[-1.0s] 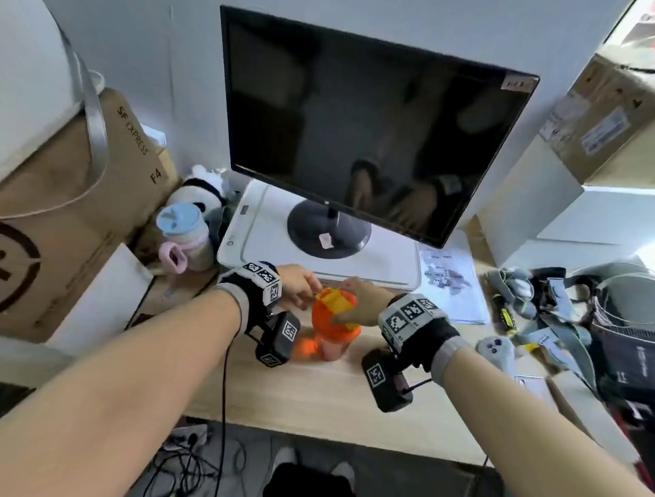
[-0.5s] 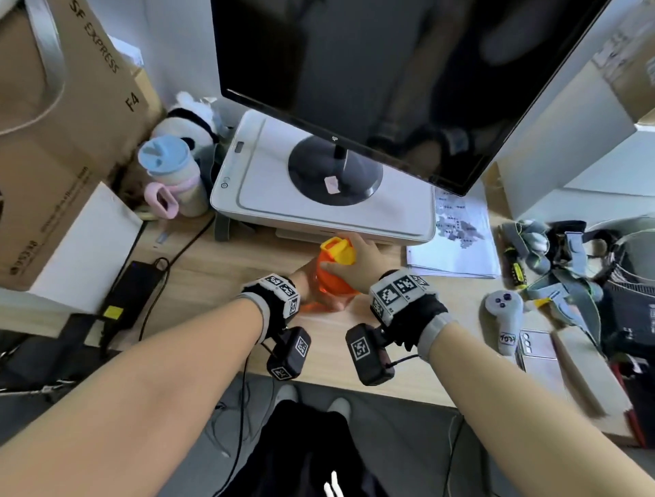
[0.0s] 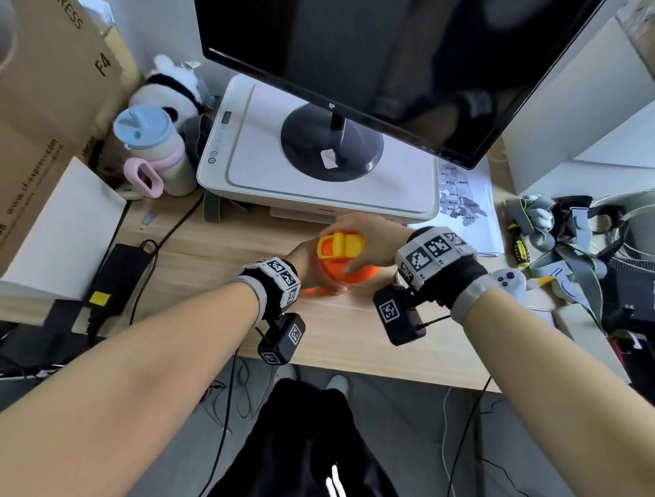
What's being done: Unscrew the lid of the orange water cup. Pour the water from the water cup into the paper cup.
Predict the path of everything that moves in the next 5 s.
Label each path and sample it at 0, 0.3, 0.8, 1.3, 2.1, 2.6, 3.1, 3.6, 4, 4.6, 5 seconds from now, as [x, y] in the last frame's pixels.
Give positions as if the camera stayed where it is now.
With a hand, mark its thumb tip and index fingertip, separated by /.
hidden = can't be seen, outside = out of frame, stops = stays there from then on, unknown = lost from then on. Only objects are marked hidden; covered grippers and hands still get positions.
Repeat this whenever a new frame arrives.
translucent orange water cup: [334, 281] [335, 282] [329, 280] [329, 273] [332, 265] [341, 265] [359, 252] [382, 256] [393, 256] [399, 259] [402, 260]
orange lid with yellow flip cap: [344, 256] [346, 252] [343, 252] [347, 238] [357, 242] [367, 236] [433, 226] [471, 263] [468, 278] [461, 287] [460, 286]
left hand: [353, 293]/[347, 254] [354, 292]/[350, 255] [340, 289]/[343, 258] [346, 282]/[344, 245] [350, 284]/[349, 233] [358, 283]/[358, 231] [365, 280]/[365, 224] [383, 286]/[387, 230] [381, 288]/[389, 233] [382, 286]/[393, 229] [385, 287]/[399, 229]
right hand: [341, 274]/[319, 237] [330, 261]/[337, 261] [354, 250]/[324, 232] [344, 244]/[362, 213] [353, 234]/[373, 233] [358, 234]/[363, 204] [442, 207]/[442, 204] [483, 246]/[486, 247] [480, 259]/[479, 263] [477, 269]/[478, 271] [476, 269]/[478, 270]

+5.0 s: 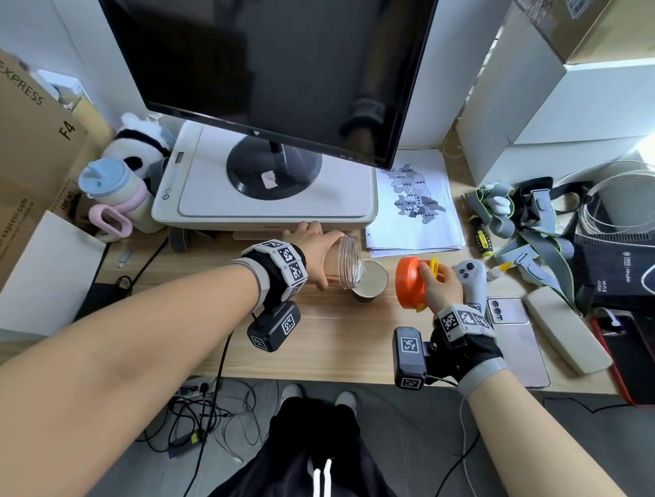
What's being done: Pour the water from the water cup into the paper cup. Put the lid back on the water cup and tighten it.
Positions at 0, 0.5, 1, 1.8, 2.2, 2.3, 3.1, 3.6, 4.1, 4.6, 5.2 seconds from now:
translucent orange water cup: [335, 263] [335, 263] [335, 263] [336, 260] [312, 254] [303, 250] [274, 287] stops
orange lid with yellow flip cap: [413, 283] [414, 285] [416, 282] [417, 279] [407, 256] [395, 246] [268, 256] [267, 259] [267, 255] [267, 258] [267, 260]
left hand: [327, 292]/[340, 235] [327, 290]/[341, 235] [325, 290]/[340, 235] [329, 289]/[342, 233] [326, 279]/[321, 226] [317, 274]/[306, 225] [286, 299]/[285, 270] [284, 300]/[283, 271] [283, 302]/[284, 264] [287, 301]/[285, 257] [283, 297]/[281, 253]
right hand: [423, 264]/[431, 265] [423, 266]/[432, 267] [427, 264]/[434, 265] [427, 258]/[435, 261] [411, 234]/[419, 234] [402, 226]/[409, 223] [258, 259]/[253, 232] [246, 233]/[245, 209] [284, 248]/[288, 239] [266, 265]/[256, 232] [246, 246]/[270, 230]

